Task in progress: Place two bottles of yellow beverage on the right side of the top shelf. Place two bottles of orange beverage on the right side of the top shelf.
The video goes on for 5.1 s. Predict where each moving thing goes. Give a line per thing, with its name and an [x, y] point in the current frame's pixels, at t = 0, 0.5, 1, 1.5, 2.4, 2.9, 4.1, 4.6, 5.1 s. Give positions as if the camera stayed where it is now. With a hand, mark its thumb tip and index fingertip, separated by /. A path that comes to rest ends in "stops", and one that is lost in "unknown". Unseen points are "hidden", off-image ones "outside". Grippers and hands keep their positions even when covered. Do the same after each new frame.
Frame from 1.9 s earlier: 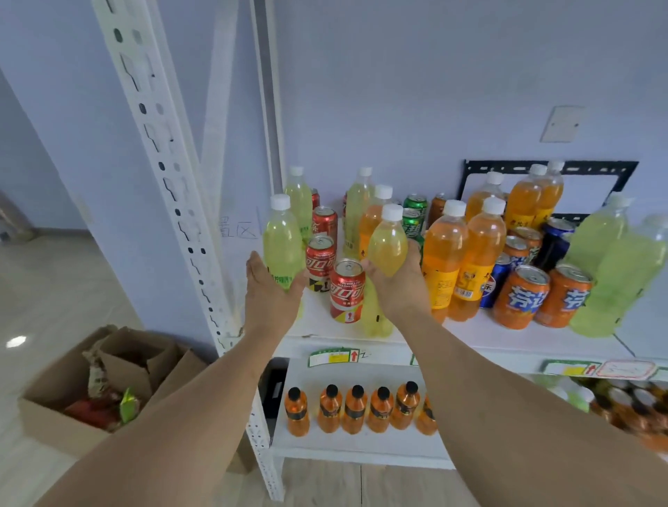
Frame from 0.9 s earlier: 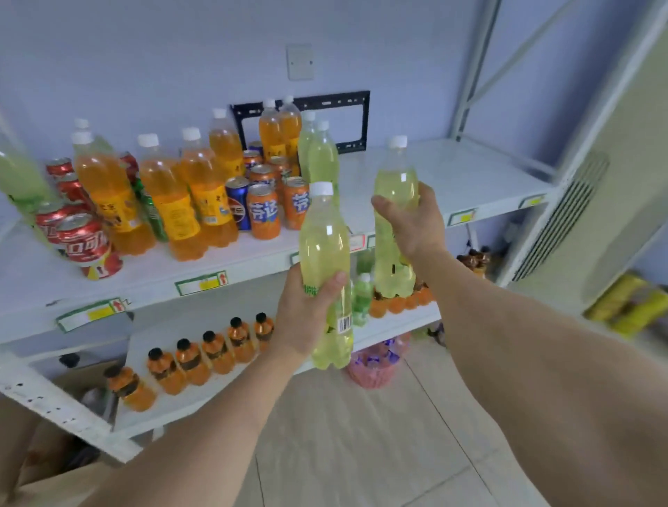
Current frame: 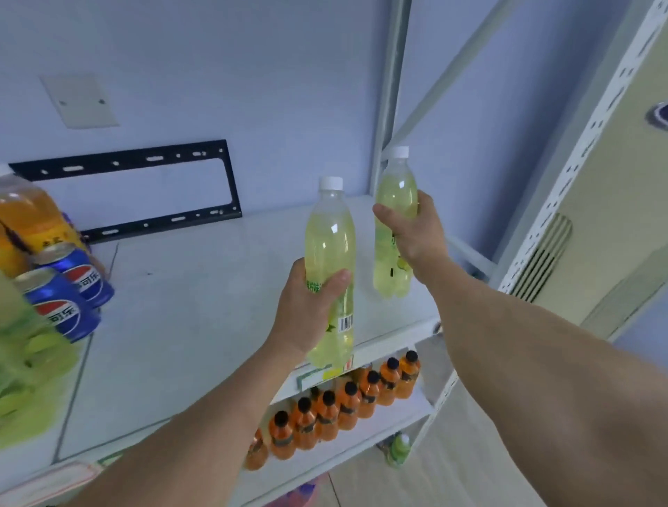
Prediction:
yellow drink bottle: [330, 272] [374, 209] [367, 195] [364, 191] [360, 196] stops
yellow drink bottle: [395, 223] [395, 189] [389, 187] stops
orange drink bottle: outside outside outside outside outside outside outside outside [42, 453]
left hand: [344, 271]/[333, 263] [383, 210]/[365, 211] [381, 198]/[354, 194] [380, 197]/[352, 187] [284, 323]/[280, 329] outside outside outside outside
right hand: [377, 205]/[401, 195] [386, 178]/[397, 169] [383, 190]/[393, 176] [409, 240]/[409, 245] [336, 289]/[327, 289] [78, 448]/[70, 445] outside outside outside/[87, 359]

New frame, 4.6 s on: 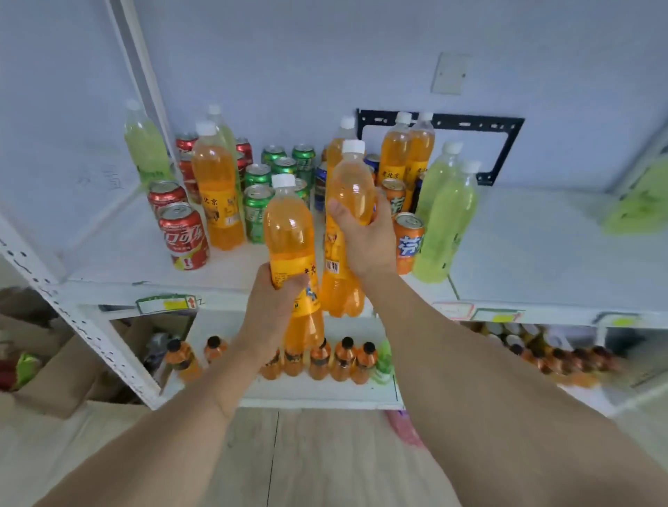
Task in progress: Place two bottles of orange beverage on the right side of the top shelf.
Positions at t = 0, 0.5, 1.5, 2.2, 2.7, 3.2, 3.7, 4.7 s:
orange drink bottle: [293, 263] [486, 324] [618, 208] [580, 181] [567, 180] [570, 176] stops
orange drink bottle: [348, 230] [567, 275] [626, 188] [608, 177] stops
left hand: [307, 269]/[296, 260] [512, 317]/[487, 310] [638, 204]/[606, 205] [594, 184]/[562, 179] [580, 186]/[549, 176] [563, 196]/[527, 191] [534, 284]/[534, 287] [294, 274]/[280, 285]
right hand: [331, 199]/[372, 188] [563, 239]/[595, 234] [619, 174]/[630, 169] [592, 185]/[601, 172] [593, 235]/[591, 240] [587, 231]/[583, 234] [579, 267]/[563, 264] [338, 239]/[342, 244]

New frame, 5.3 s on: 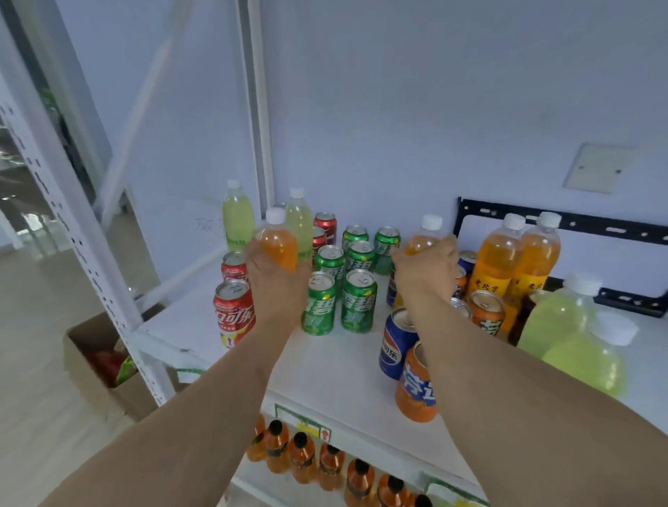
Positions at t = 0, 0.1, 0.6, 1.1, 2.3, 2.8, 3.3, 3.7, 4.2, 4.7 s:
orange drink bottle: [277, 256] [279, 258] [284, 241] [350, 392] outside outside outside outside outside outside
orange drink bottle: [423, 256] [421, 261] [414, 247] [478, 295] outside outside outside outside stops
left hand: [306, 259]/[250, 238] [301, 262]/[249, 241] [304, 243]/[269, 222] [381, 366]/[355, 326] outside outside outside outside outside outside
right hand: [394, 250]/[454, 237] [399, 263]/[450, 252] [391, 238]/[432, 231] [461, 254]/[507, 248] outside outside outside outside outside outside

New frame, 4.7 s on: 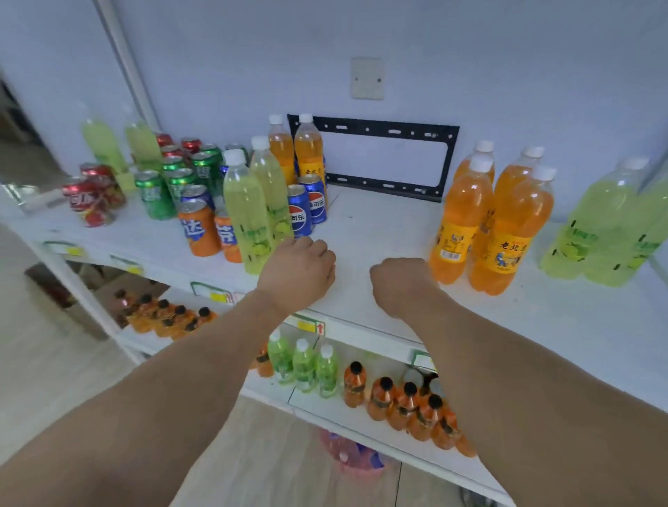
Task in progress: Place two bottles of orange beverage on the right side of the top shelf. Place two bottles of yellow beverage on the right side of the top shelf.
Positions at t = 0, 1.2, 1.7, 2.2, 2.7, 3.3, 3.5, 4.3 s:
yellow drink bottle: [247, 214] [250, 219] [354, 315] [582, 386] [606, 283] [613, 255] [606, 254] [589, 262]
yellow drink bottle: [271, 193] [292, 192] [436, 279] outside outside [654, 261] [647, 261] [647, 261]
left hand: [326, 265]/[315, 267] [269, 243]/[255, 231] [374, 326]/[362, 307] [630, 403]/[580, 369] [642, 293]/[611, 271] [646, 273]/[605, 247] [637, 277]/[598, 250] [559, 308]/[535, 294]
right hand: [390, 281]/[382, 284] [274, 194]/[289, 183] [425, 238]/[446, 238] [667, 313]/outside outside [636, 283]/[666, 282] [662, 346]/[665, 347] [619, 357]/[598, 346]

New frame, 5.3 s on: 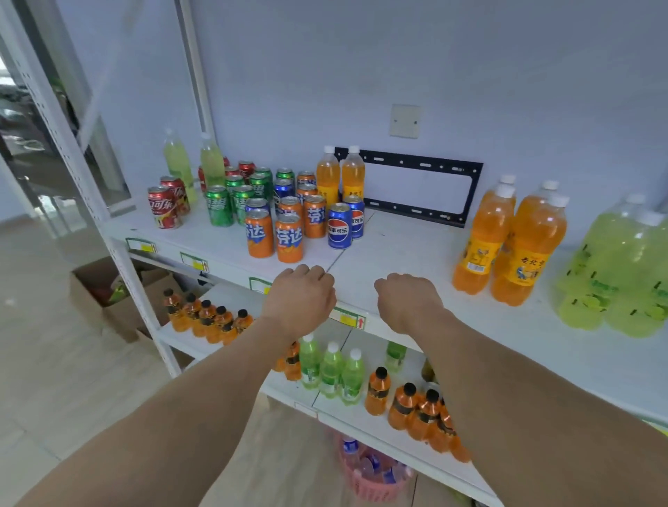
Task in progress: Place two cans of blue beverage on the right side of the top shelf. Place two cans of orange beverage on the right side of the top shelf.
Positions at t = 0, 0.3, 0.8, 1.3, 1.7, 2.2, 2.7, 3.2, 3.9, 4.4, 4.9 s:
blue Pepsi can: [339, 226] [339, 226] [340, 223] [338, 231] [332, 236] [350, 230] [364, 227] [365, 226] [372, 223] stops
blue Pepsi can: [355, 216] [355, 216] [355, 214] [355, 216] [354, 217] [407, 216] [415, 230] [405, 232] stops
left hand: [325, 294]/[316, 296] [330, 255]/[322, 243] [351, 232]/[332, 215] [353, 233]/[337, 219] [343, 241]/[330, 223] [362, 226]/[350, 217] [378, 224]/[364, 213] [378, 225]/[364, 212] [385, 229]/[372, 214] [382, 236]/[367, 221] [324, 246]/[322, 248]
right hand: [389, 294]/[384, 292] [367, 243]/[374, 244] [353, 204]/[366, 209] [354, 204]/[359, 210] [341, 220]/[360, 211] [391, 206]/[415, 210] [399, 227]/[424, 221] [389, 232]/[417, 224] [396, 257]/[403, 256] [385, 261]/[392, 264] [347, 254]/[352, 253]

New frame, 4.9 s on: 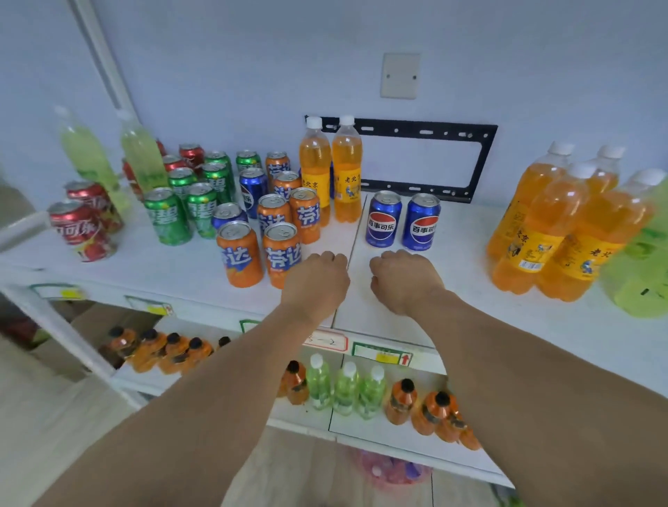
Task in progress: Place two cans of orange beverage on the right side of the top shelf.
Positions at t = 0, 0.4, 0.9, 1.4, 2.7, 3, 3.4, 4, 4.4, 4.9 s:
orange Fanta can: [239, 254] [239, 254] [239, 254] [243, 253] [246, 261] stops
orange Fanta can: [283, 254] [283, 254] [283, 254] [285, 256] [295, 277] [295, 273] [295, 272] [288, 270] stops
left hand: [340, 263]/[336, 264] [271, 288]/[263, 289] [224, 246]/[218, 253] [253, 250]/[240, 225] [259, 265]/[249, 234] [258, 270]/[250, 239] [254, 270]/[250, 238] [242, 247]/[246, 238] [215, 199]/[213, 216] [252, 239]/[241, 219]
right hand: [373, 270]/[376, 266] [324, 265]/[327, 259] [281, 210]/[306, 222] [263, 259]/[303, 242] [280, 278]/[319, 255] [283, 275]/[321, 252] [283, 281]/[321, 259] [337, 291]/[346, 282] [327, 201]/[334, 208] [242, 182]/[257, 179]

